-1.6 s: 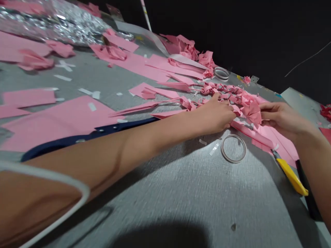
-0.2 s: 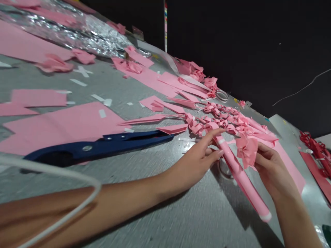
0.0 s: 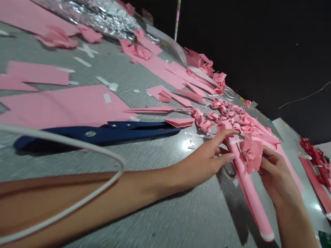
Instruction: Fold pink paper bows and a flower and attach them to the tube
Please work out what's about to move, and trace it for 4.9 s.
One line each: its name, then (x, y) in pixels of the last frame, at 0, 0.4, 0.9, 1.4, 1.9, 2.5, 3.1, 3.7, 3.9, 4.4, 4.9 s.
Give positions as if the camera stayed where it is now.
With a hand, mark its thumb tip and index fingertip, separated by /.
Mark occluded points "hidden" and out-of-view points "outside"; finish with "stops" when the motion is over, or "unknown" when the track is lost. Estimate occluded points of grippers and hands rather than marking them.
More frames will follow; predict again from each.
pink paper tube with bows: (241, 169) (238, 169) (239, 170) (237, 173) (237, 175) (237, 175) (239, 174) (241, 164) (250, 160) (250, 159) (236, 150)
pink paper flower: (252, 152) (250, 152) (247, 155) (246, 156) (243, 156) (238, 152) (240, 152) (240, 152) (248, 148) (250, 149) (244, 154)
left hand: (236, 155)/(240, 133) (235, 159)/(243, 134) (232, 161)/(242, 135) (232, 158)/(242, 137) (233, 159)/(242, 132) (230, 162)/(241, 127) (231, 161)/(236, 127) (232, 163)/(234, 131) (237, 179)/(242, 167) (205, 160)/(200, 162) (199, 114)/(202, 114)
right hand: (250, 155)/(248, 147) (249, 155)/(247, 147) (247, 156)/(247, 148) (246, 157)/(247, 150) (245, 157)/(246, 150) (243, 154)/(242, 151) (251, 159)/(251, 150) (245, 178)/(243, 174) (256, 171)/(254, 169) (258, 164)/(253, 163) (257, 165)/(253, 159)

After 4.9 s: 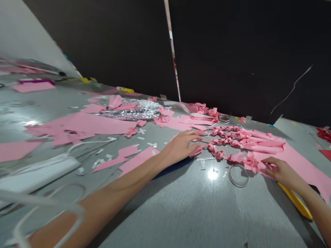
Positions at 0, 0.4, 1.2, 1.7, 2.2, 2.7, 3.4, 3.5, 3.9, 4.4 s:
pink paper tube with bows: (243, 161) (233, 158) (233, 158) stops
left hand: (201, 143)/(204, 142) (223, 155)/(223, 155) (226, 158)/(228, 155) (224, 158)/(225, 156) (223, 159)/(226, 158) (225, 158)/(226, 156) (225, 157)/(227, 154) (225, 158)/(227, 154) (227, 158)/(229, 148) (220, 152)/(227, 150)
right hand: (265, 168)/(262, 164) (242, 157)/(236, 159) (234, 160)/(229, 156) (233, 161)/(228, 155) (232, 161)/(231, 164) (233, 161)/(231, 161) (232, 162)/(231, 160) (231, 162)/(230, 160) (232, 159)/(229, 162) (235, 159)/(232, 162)

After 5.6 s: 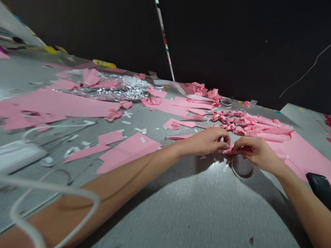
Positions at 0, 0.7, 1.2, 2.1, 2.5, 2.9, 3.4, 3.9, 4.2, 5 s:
left hand: (228, 145)/(228, 150) (229, 145)/(229, 146) (226, 149)/(229, 144) (211, 137)/(220, 141) (219, 155)/(214, 145) (217, 148)/(215, 146) (219, 151)/(216, 146) (210, 147)/(219, 145) (215, 147)/(220, 146) (226, 151)/(226, 155)

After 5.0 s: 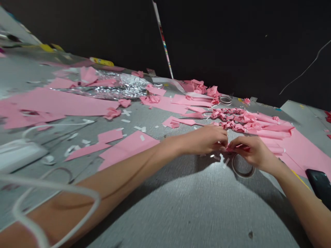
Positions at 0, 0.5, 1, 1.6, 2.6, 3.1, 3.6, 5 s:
pink paper tube with bows: (230, 148) (227, 147) (229, 148) (229, 150) (229, 147) (236, 147) (237, 146) (224, 146)
left hand: (226, 148)/(225, 152) (215, 144)/(220, 146) (223, 146)/(223, 149) (226, 143)/(226, 143) (222, 145)/(231, 145) (218, 149)/(243, 132) (225, 148)/(243, 135) (216, 127)/(211, 129)
right hand: (233, 149)/(229, 152) (233, 149)/(228, 153) (232, 150)/(227, 153) (232, 148)/(228, 148) (232, 145)/(230, 144) (231, 148)/(227, 148) (234, 146)/(231, 146) (227, 148)/(229, 156)

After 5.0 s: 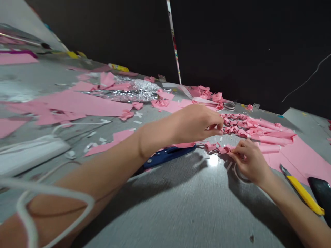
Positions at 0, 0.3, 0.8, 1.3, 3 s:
pink paper tube with bows: (228, 149) (225, 152) (239, 153) (241, 154) (246, 148)
pink paper flower: hidden hidden (247, 150) (248, 150) (254, 147)
left hand: (221, 132)/(216, 133) (214, 134)/(213, 135) (207, 149)/(209, 145) (212, 140)/(215, 145) (206, 128)/(209, 126)
right hand: (230, 152)/(232, 160) (231, 152)/(227, 156) (264, 155)/(252, 145) (265, 158)/(256, 154) (270, 147)/(266, 142)

